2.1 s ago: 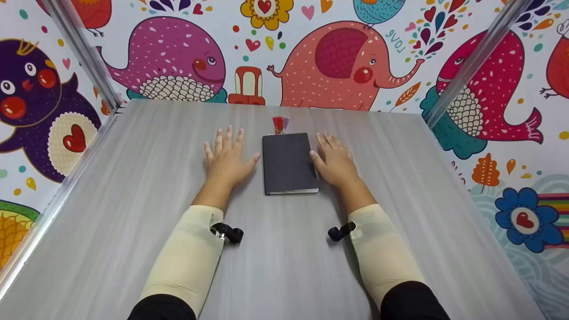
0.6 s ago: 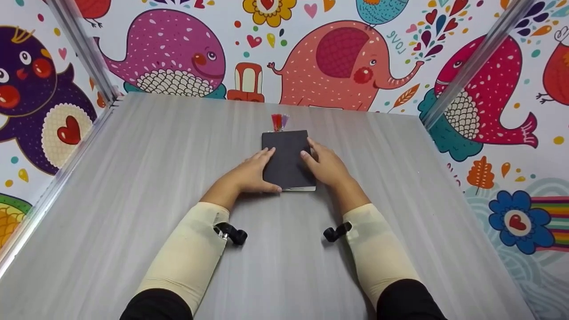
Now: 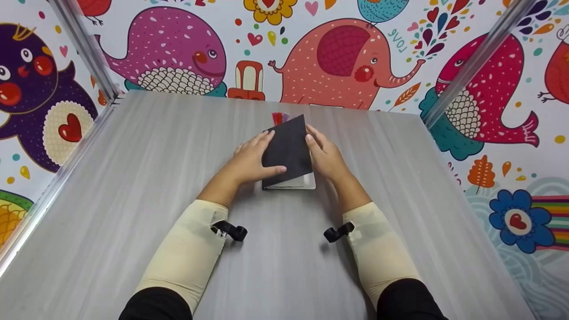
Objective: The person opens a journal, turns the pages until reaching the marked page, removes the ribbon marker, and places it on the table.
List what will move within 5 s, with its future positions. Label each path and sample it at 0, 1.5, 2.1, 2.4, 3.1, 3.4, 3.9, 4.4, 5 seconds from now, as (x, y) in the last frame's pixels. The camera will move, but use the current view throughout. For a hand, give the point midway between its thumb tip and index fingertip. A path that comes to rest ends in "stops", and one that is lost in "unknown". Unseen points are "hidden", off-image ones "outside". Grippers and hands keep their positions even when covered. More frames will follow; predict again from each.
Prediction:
black journal with white pages: (289, 158) (281, 158) (272, 157) (268, 157) stops
left hand: (280, 154) (259, 131) (241, 142) (243, 148) (250, 162) unknown
right hand: (306, 134) (303, 134) (295, 153) unknown

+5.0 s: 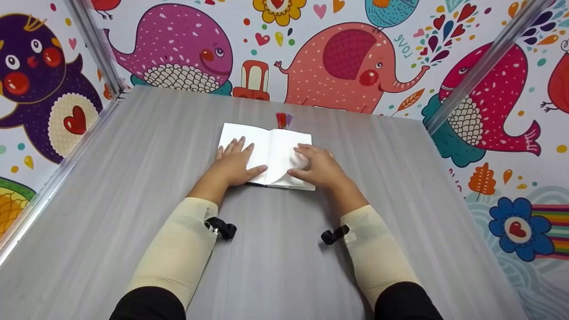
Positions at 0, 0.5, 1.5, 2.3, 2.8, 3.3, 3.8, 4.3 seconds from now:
right hand: (291, 165) (289, 154) (293, 151) (292, 165) unknown

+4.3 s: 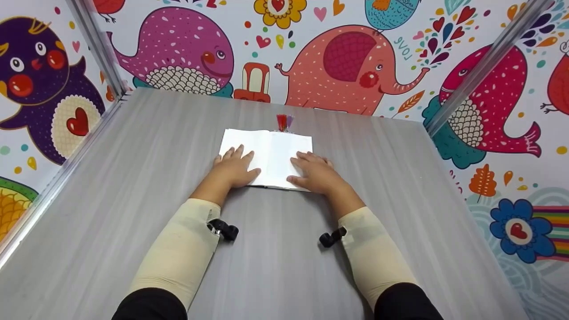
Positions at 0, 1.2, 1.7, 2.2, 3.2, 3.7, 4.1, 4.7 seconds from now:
right hand: (289, 172) (296, 182) (296, 177) (294, 167) (293, 159) (298, 155) (297, 163) (293, 171)

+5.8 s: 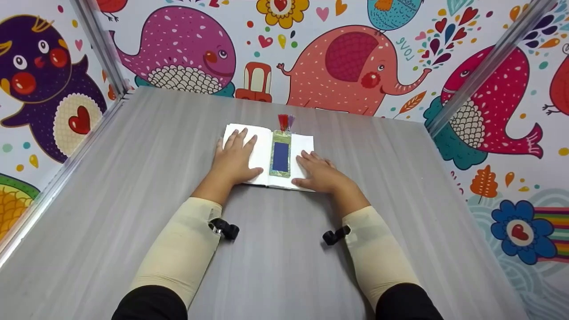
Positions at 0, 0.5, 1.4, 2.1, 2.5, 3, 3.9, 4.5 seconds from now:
green and blue bookmark with pink tassel: (281, 155) (281, 155) (281, 155) (277, 151) (279, 150) (294, 154) (306, 158) (309, 156)

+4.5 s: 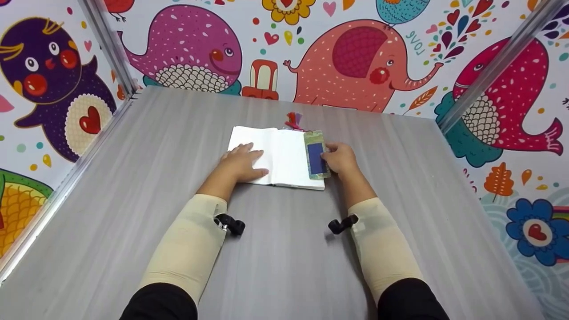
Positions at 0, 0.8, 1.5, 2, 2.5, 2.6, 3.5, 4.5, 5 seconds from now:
green and blue bookmark with pink tassel: (316, 155) (334, 148) (340, 155) (340, 157) (338, 158) (336, 160) (340, 150) stops
right hand: (323, 154) (343, 148) (348, 154) (348, 156) (341, 150) (333, 148) (305, 170) (306, 176) (304, 163)

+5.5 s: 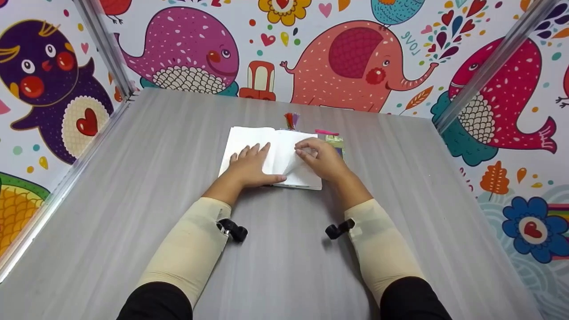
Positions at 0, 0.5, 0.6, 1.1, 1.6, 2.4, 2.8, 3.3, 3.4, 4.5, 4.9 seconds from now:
left hand: (277, 163) (277, 160) (277, 159) (275, 155) (274, 151) (272, 150) (269, 151) (265, 159) (264, 161) unknown

